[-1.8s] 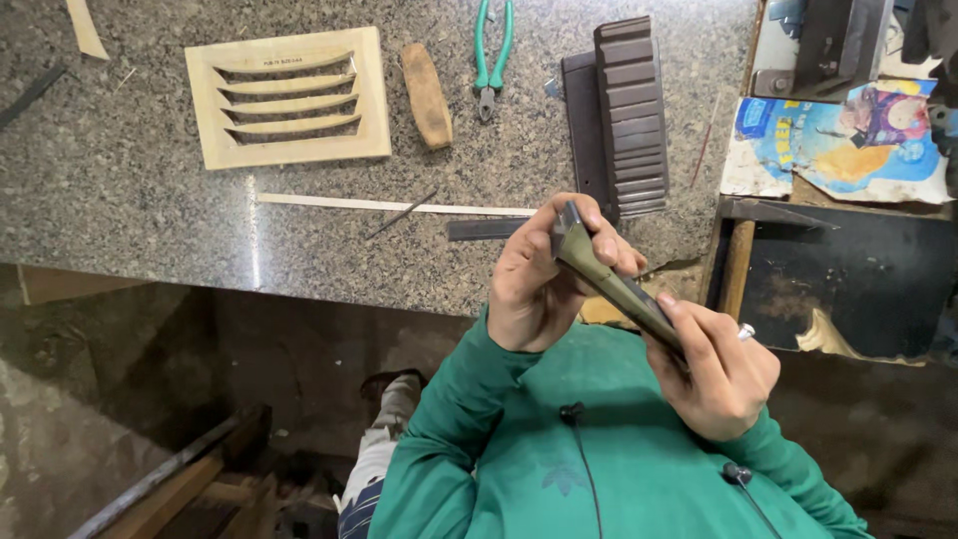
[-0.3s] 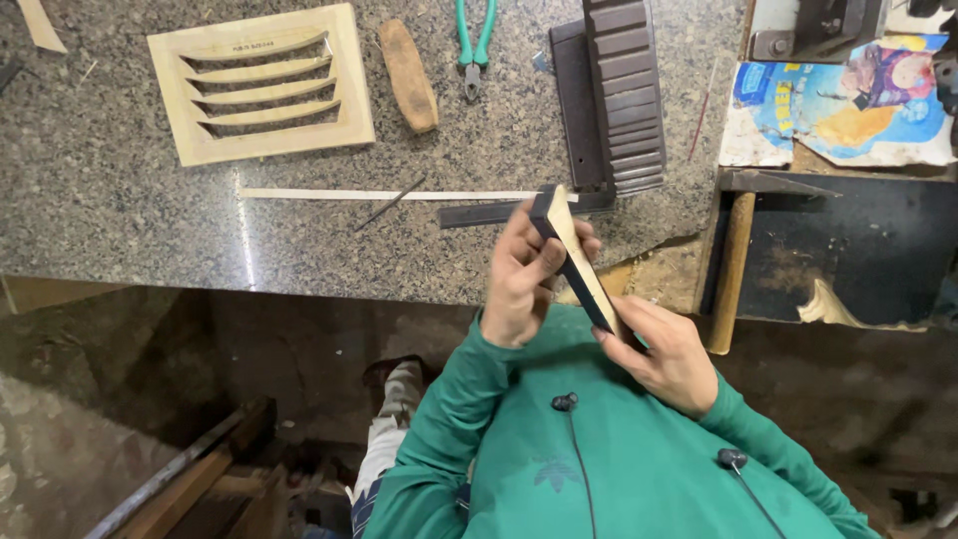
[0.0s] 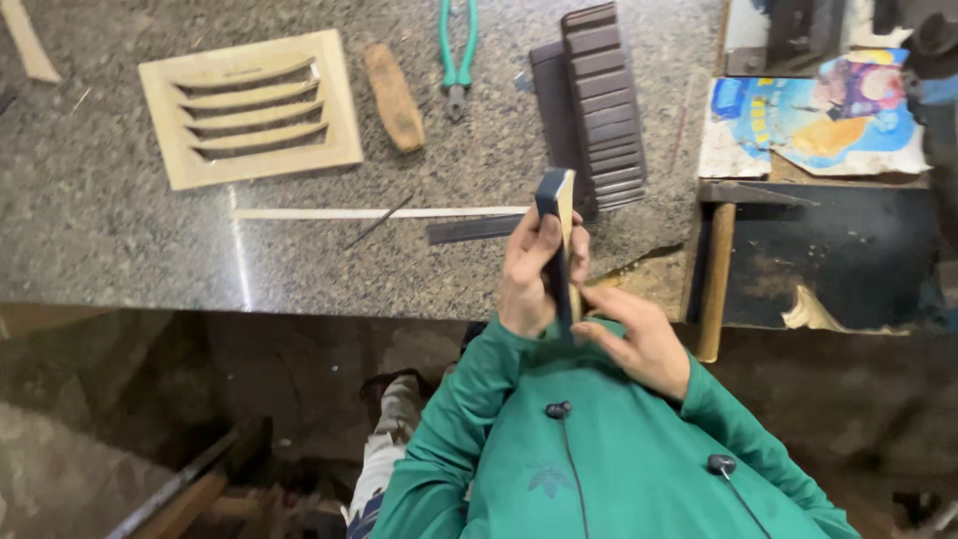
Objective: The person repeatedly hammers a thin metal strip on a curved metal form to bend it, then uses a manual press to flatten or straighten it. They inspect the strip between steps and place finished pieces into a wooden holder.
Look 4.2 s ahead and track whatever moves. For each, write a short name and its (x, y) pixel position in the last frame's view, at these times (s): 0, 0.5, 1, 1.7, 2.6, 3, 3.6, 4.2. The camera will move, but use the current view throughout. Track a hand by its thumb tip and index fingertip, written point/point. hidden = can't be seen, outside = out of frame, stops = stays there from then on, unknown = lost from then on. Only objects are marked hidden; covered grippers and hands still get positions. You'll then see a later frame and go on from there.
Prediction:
bent dark steel strip: (555, 252) (556, 149) (560, 144) (563, 150) (569, 152) (589, 230) (563, 280) (580, 294)
curved wooden insert: (569, 247) hidden hidden hidden hidden (592, 235) (569, 285) (589, 298)
wooden-handled hammer: (718, 269) (714, 267) (674, 176) (673, 172) (713, 270) (705, 270) stops
left hand: (544, 223)/(570, 221) (584, 138)/(567, 159) (588, 135)/(568, 154) (577, 142)/(569, 154) (581, 143)/(581, 156) (572, 219)/(607, 220) (501, 266)/(557, 239) (532, 281)/(574, 244)
right hand: (580, 331)/(579, 290) (697, 261)/(698, 238) (657, 217)/(670, 160) (670, 209)/(683, 154) (702, 278)/(731, 232) (635, 313)/(669, 249) (597, 332)/(607, 298) (612, 339)/(623, 307)

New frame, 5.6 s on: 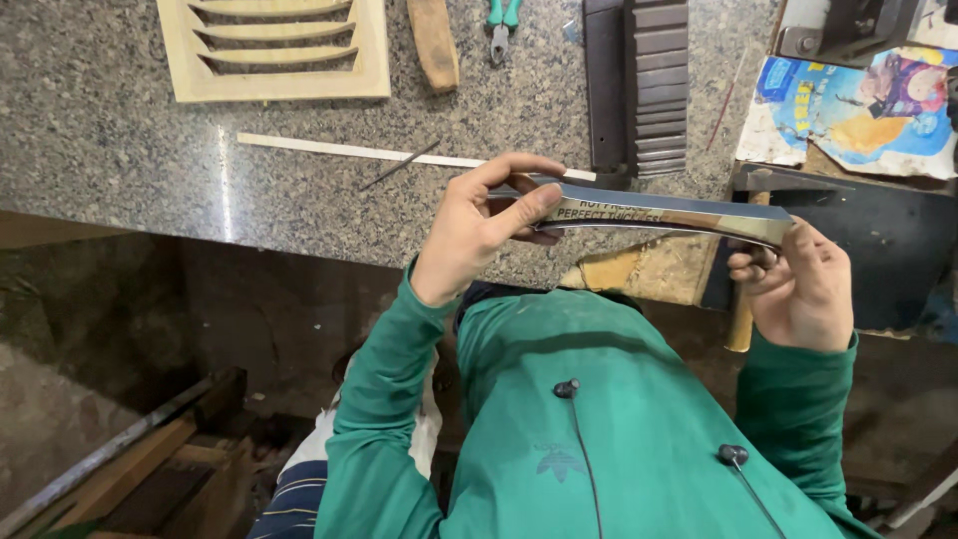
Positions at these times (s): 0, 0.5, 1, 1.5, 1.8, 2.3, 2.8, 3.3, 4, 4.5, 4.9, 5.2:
bent dark steel strip: (659, 207) (669, 214) (682, 238) (674, 239) (632, 218) (620, 221) (604, 183) (624, 174) outside outside (948, 154) (945, 150)
curved wooden insert: (659, 219) (668, 222) (679, 247) (672, 243) (631, 223) (619, 227) (606, 196) (584, 208) (554, 126) stops
left hand: (548, 195)/(560, 173) (534, 227)/(568, 183) (531, 238)/(571, 205) (530, 237)/(565, 199) (530, 217)/(545, 199) (530, 226)/(544, 222) (523, 187)/(532, 177) (520, 202)/(527, 184) (876, 243)/(926, 236) (953, 163)/outside (925, 145)/(949, 147) (922, 142)/(948, 145)
right hand: (807, 226)/(764, 226) (816, 237)/(768, 242) (838, 273)/(801, 299) (829, 259)/(775, 256) (739, 214)/(697, 202) (719, 217)/(684, 209) (689, 188)/(656, 181) (631, 204)/(651, 190) (897, 380)/(922, 384) (817, 490)/(830, 503) (828, 502)/(835, 506) (814, 473)/(827, 476)

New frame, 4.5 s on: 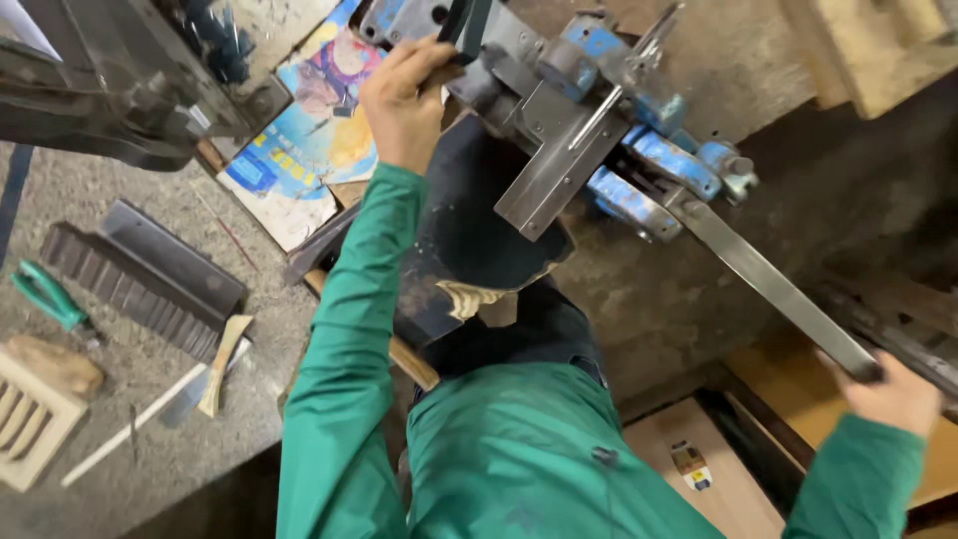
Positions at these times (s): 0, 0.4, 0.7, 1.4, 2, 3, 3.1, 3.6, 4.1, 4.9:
bent dark steel strip: (469, 22) (468, 20) (459, 21) (465, 25) (476, 14) (446, 41) (430, 40) (436, 27) stops
left hand: (442, 69)/(447, 47) (439, 42)/(450, 25) (432, 46)/(446, 27) (425, 50)/(443, 30) (429, 54)/(443, 32) (451, 96)/(434, 78) (448, 85)/(429, 68) (443, 67)/(443, 51) stops
right hand: (824, 355)/(860, 356) (844, 364)/(863, 359) (810, 334)/(837, 321) (806, 340)/(835, 328) (821, 357)/(845, 347) (794, 340)/(816, 346) (812, 351)/(841, 351) (839, 368)/(873, 351) (813, 337)/(845, 329) (801, 348)/(836, 354)

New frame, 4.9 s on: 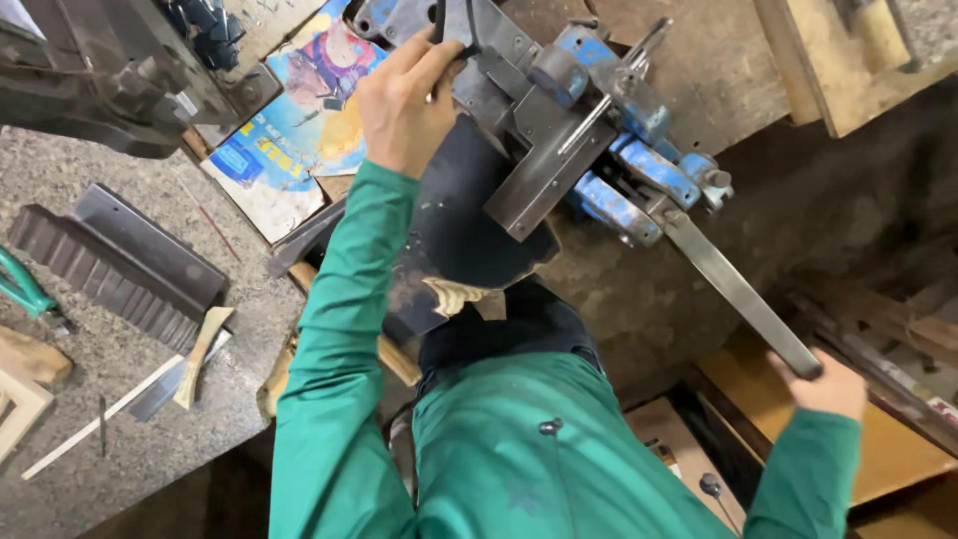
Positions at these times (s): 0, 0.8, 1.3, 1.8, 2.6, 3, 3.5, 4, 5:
bent dark steel strip: (457, 24) (345, 407) (226, 430) (188, 439) (191, 456) (166, 468) (150, 470) (108, 494) (65, 535)
curved wooden insert: (199, 355) (199, 355) (225, 368) (244, 356) (310, 308) (276, 328) (308, 352) (134, 428) (116, 469)
left hand: (457, 67)/(459, 47) (200, 522)/(167, 506) (190, 426)/(192, 413) (166, 437)/(163, 435) (157, 457)/(156, 461) (137, 467)/(138, 476) (123, 471)/(120, 478) (88, 494)/(74, 500) outside/(53, 516)
right hand: (769, 356)/(800, 363) (371, 426)/(346, 419) (226, 404)/(211, 382) (233, 377)/(226, 364) (288, 343)/(293, 314) (243, 348)/(242, 337) (308, 387)/(314, 376) (177, 505)/(139, 472) (171, 520)/(92, 529)

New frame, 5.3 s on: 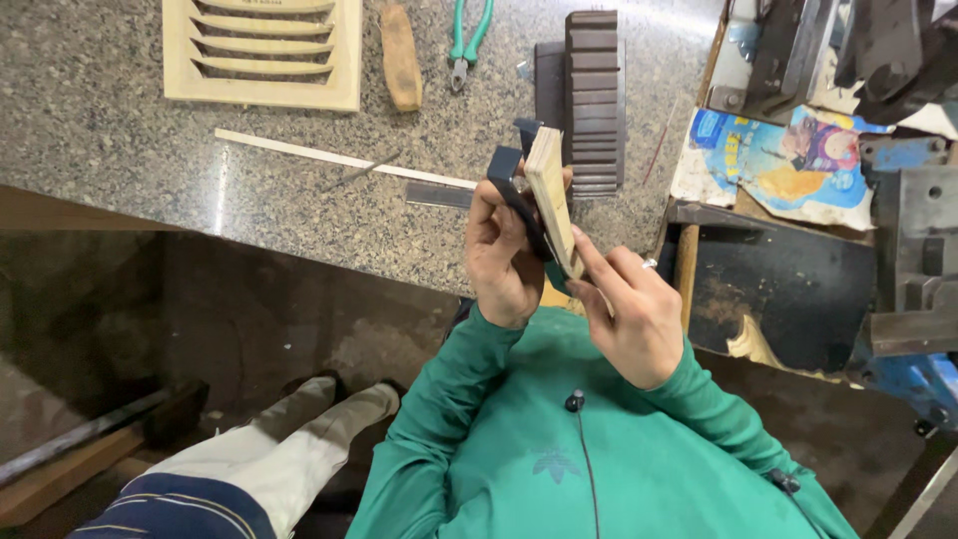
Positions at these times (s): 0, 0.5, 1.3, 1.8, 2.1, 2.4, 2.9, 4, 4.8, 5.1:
bent dark steel strip: (527, 207) (521, 220) (521, 223) (577, 259) (580, 264) (589, 267) (537, 248) (524, 229) (522, 226) (509, 236)
curved wooden insert: (554, 205) (540, 214) (521, 227) (590, 260) (594, 268) (603, 273) (537, 248) (524, 229) (522, 226) (507, 237)
left hand: (503, 210)/(520, 190) (497, 218)/(514, 205) (472, 184)/(481, 115) (544, 240)/(573, 185) (554, 253)/(584, 209) (571, 257)/(600, 215) (512, 249)/(497, 198) (473, 238)/(466, 201) (469, 233)/(456, 198) (489, 247)/(459, 185)
right hand: (576, 287)/(574, 228) (571, 286)/(563, 230) (570, 311)/(563, 250) (584, 295)/(593, 262) (587, 300)/(600, 269) (586, 303)/(602, 274) (564, 280)/(571, 245) (557, 241)/(542, 229) (493, 238)/(482, 210) (524, 254)/(517, 224)

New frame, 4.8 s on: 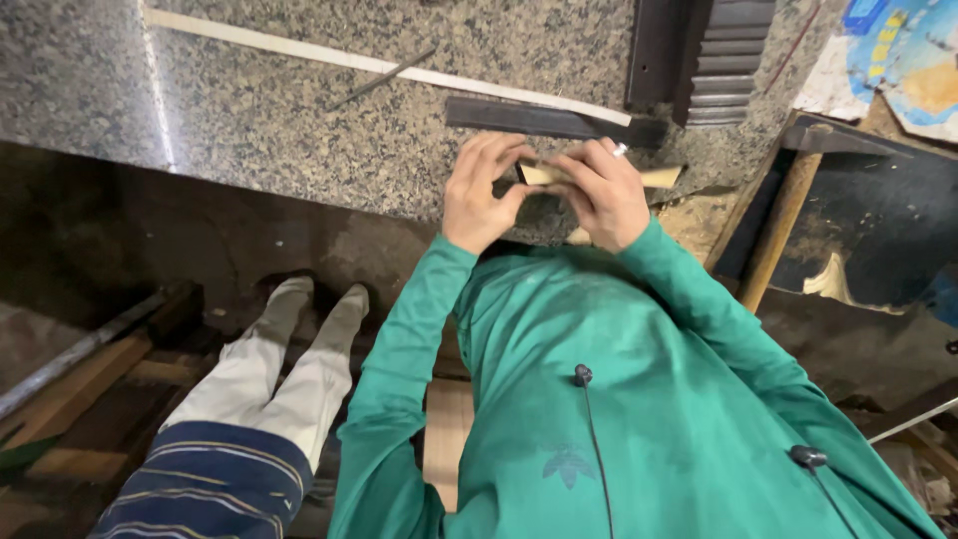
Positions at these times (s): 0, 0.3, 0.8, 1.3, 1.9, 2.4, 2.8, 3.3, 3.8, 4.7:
bent dark steel strip: (599, 177) (604, 210) (650, 293) (684, 301) (696, 295) (732, 273) (688, 200) outside outside hidden
curved wooden insert: (599, 177) (601, 211) hidden hidden (690, 308) (728, 284) (688, 202) outside outside hidden
left hand: (524, 180)/(516, 137) (582, 230)/(556, 149) (634, 322)/(613, 279) (578, 320)/(567, 324) (525, 248)/(442, 199) (588, 240)/(520, 197) (534, 207)/(560, 149) outside outside (419, 95)/(414, 44)
right hand: (556, 187)/(548, 153) (608, 222)/(605, 185) (654, 275)/(663, 242) (631, 295)/(663, 281) (816, 378)/(915, 301) (860, 307)/(898, 282) (781, 218)/(810, 169) (679, 90)/(723, 45) (688, 73)/(709, 54) (677, 63)/(714, 38)

